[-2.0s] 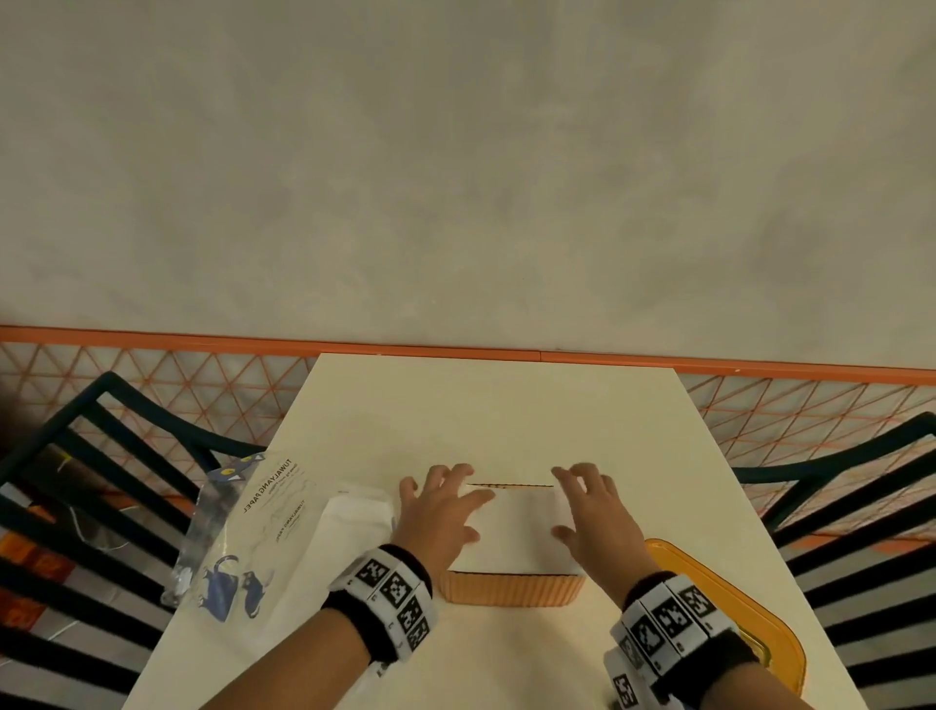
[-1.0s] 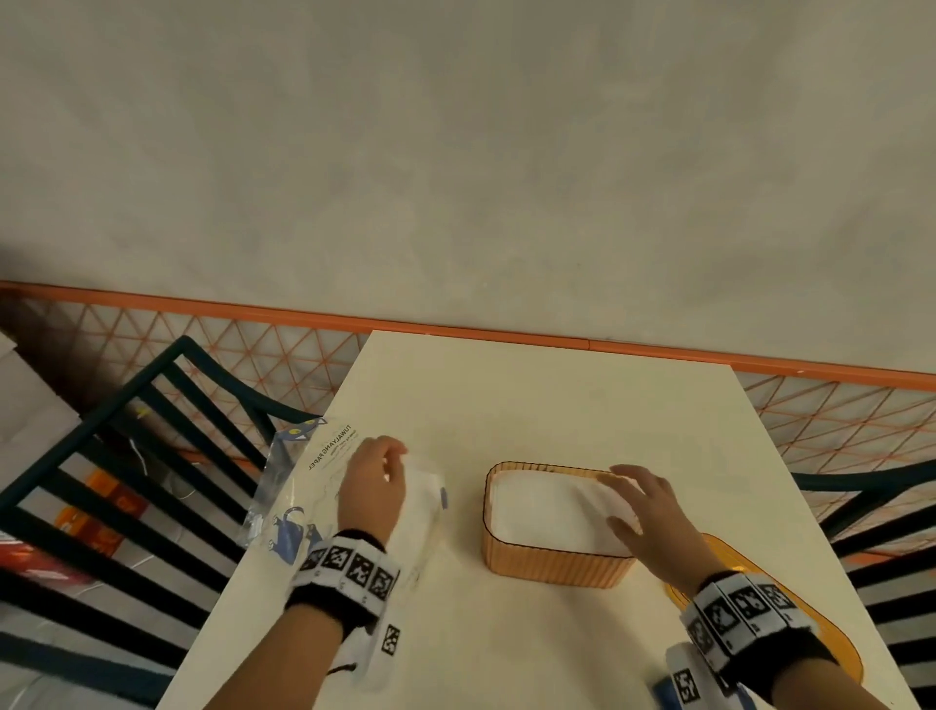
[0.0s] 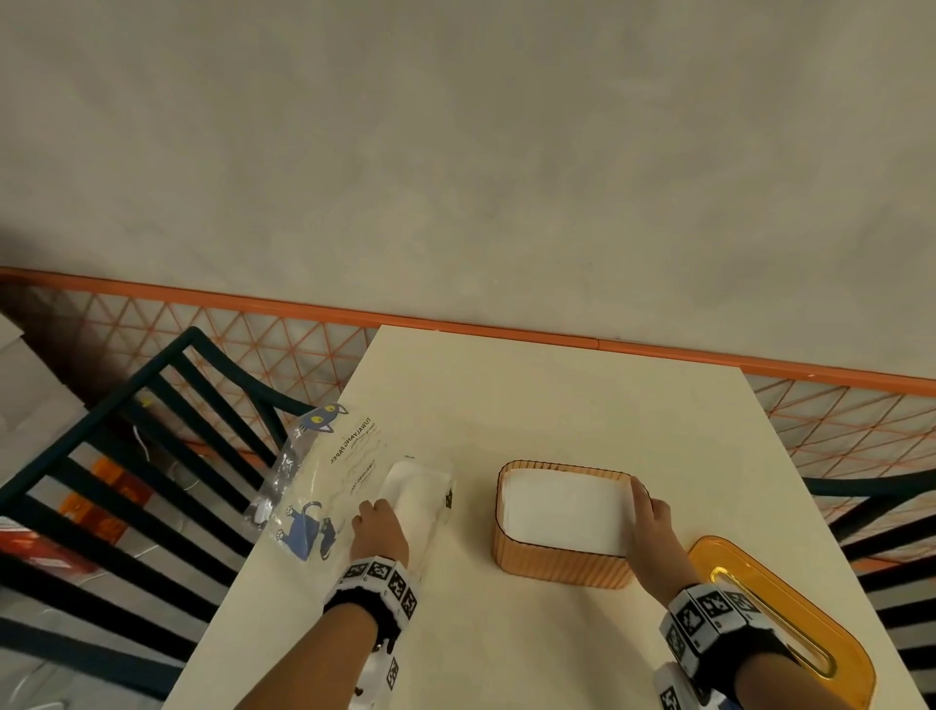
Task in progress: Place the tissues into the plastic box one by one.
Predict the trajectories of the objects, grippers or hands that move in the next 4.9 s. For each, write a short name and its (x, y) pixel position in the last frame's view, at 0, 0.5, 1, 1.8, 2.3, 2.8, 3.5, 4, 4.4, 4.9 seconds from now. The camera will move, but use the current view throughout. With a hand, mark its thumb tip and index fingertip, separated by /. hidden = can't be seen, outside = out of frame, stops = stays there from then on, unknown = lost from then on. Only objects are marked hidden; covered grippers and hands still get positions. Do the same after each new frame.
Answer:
white tissue: (409, 511) (410, 512) (405, 512) (401, 479) (603, 464) (592, 461) (590, 508) (578, 514) (596, 514) (596, 511)
left hand: (388, 529)/(384, 511) (420, 544)/(393, 521) (395, 526)/(392, 519) (375, 483)/(373, 457) (567, 499)/(566, 440) (523, 441)/(534, 441) (537, 499)/(557, 459) (510, 511)/(542, 493) (556, 516)/(568, 484) (564, 508)/(569, 503)

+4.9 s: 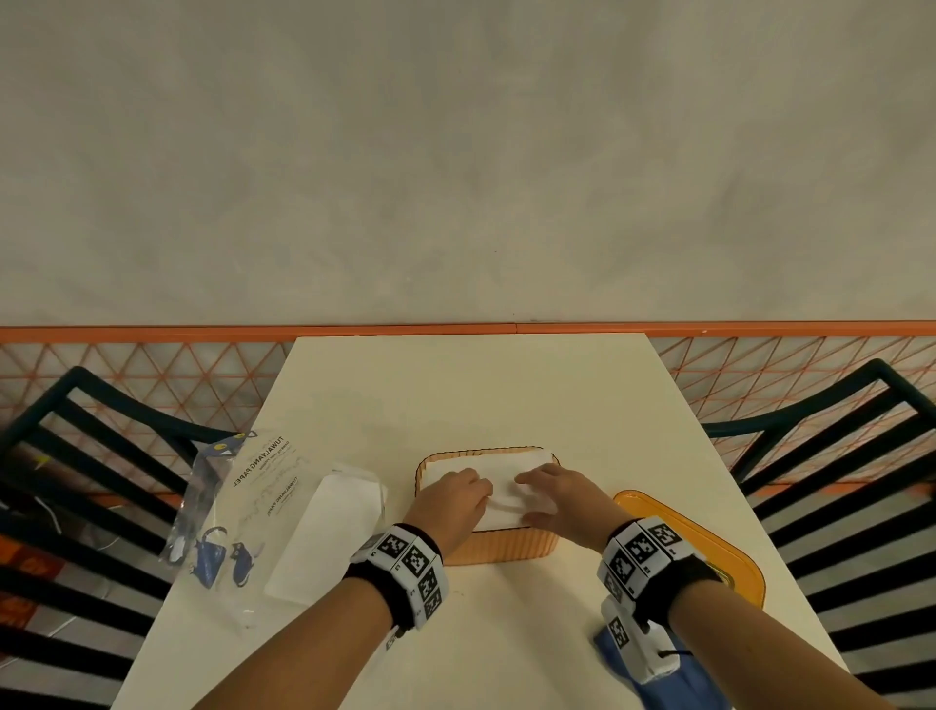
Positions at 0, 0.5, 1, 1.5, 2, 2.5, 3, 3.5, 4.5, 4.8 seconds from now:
left hand: (482, 490)/(489, 484) (469, 485)/(469, 488) (459, 480)/(459, 478) (458, 472)/(456, 467) (456, 459)/(457, 455) (436, 478)/(446, 480) (460, 481)/(458, 472) (464, 458)/(465, 463) (442, 521)/(466, 488) (449, 514)/(468, 482)
right hand: (524, 514)/(512, 474) (533, 492)/(527, 489) (535, 483)/(534, 481) (541, 470)/(541, 469) (533, 466)/(536, 451) (546, 459)/(537, 464) (530, 470)/(532, 465) (520, 466)/(523, 470) (526, 511)/(520, 476) (527, 512)/(521, 476)

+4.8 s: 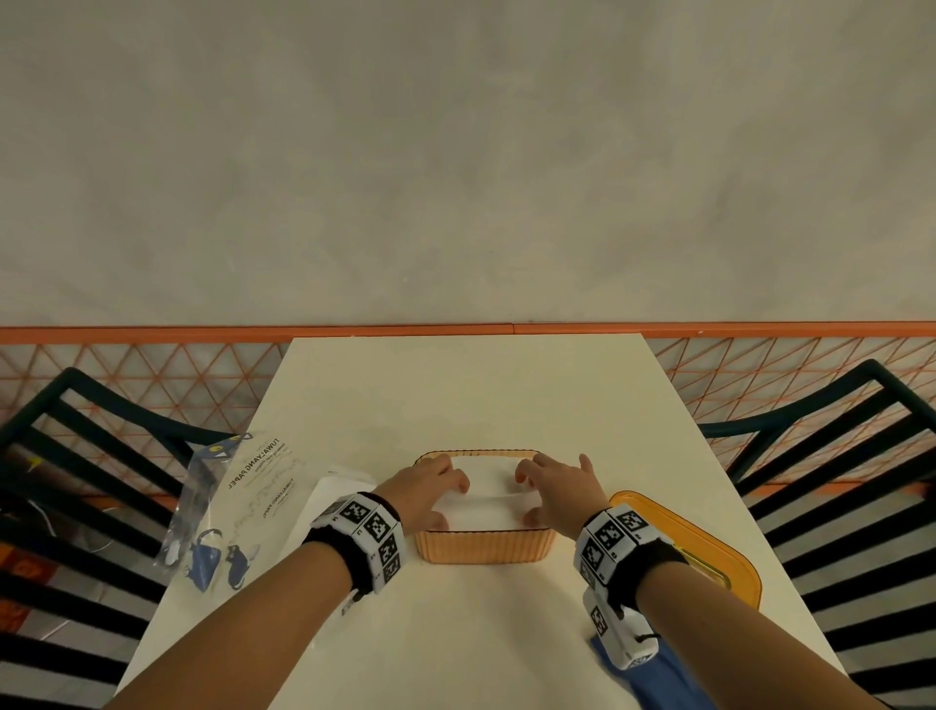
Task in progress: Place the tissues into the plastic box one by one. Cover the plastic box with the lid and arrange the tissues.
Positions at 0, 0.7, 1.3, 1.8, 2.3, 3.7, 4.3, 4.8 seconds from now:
orange slotted lid: (696, 550) (696, 550) (696, 550) (696, 550) (696, 550) (486, 472) (481, 483) (496, 487)
left hand: (446, 516)/(465, 483) (452, 456)/(450, 461) (446, 492)/(464, 470) (451, 512)/(457, 502) (448, 515)/(459, 499) (426, 503)/(444, 489) (421, 489)/(418, 464) (454, 498)/(464, 468)
right hand: (525, 513)/(518, 477) (534, 456)/(543, 475) (548, 462)/(541, 465) (554, 473)/(540, 467) (595, 475)/(578, 443) (500, 533)/(478, 424) (491, 545)/(456, 442) (518, 482)/(509, 446)

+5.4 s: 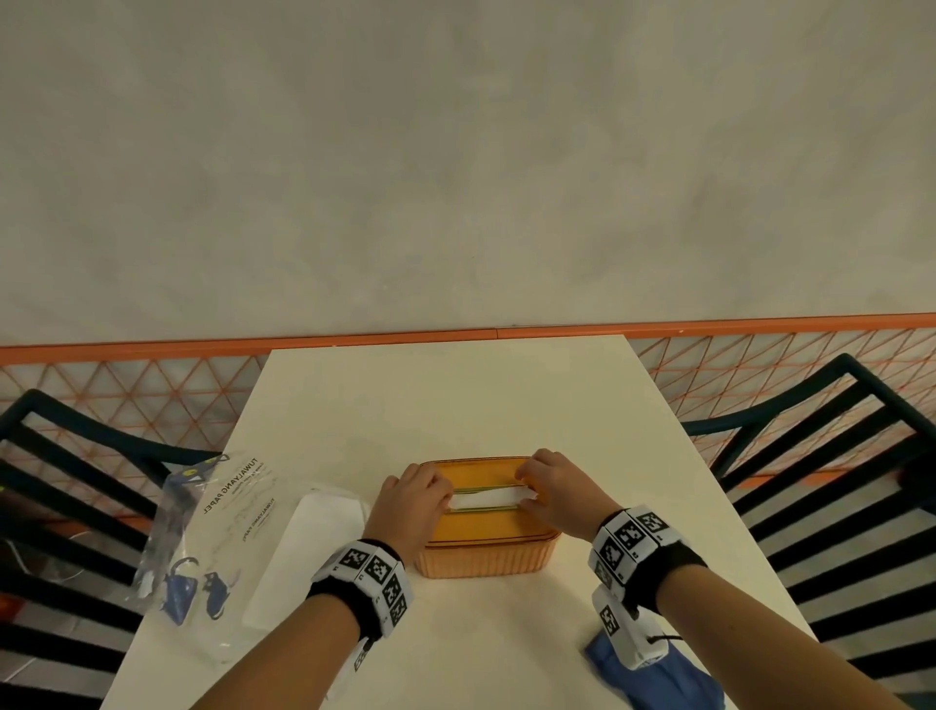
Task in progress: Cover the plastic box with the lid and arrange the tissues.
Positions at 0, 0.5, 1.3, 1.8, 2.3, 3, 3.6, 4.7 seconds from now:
left hand: (443, 522)/(446, 517) (441, 506)/(446, 505) (452, 480)/(458, 472) (443, 471)/(448, 459) (438, 478)/(439, 475) (450, 473)/(432, 473) (420, 476)/(422, 485) (420, 469)/(418, 478)
right hand: (520, 496)/(514, 474) (515, 497)/(512, 474) (463, 488)/(464, 468) (526, 472)/(513, 463) (535, 470)/(529, 472) (539, 472)/(528, 473) (537, 471)/(530, 471) (544, 469)/(534, 467)

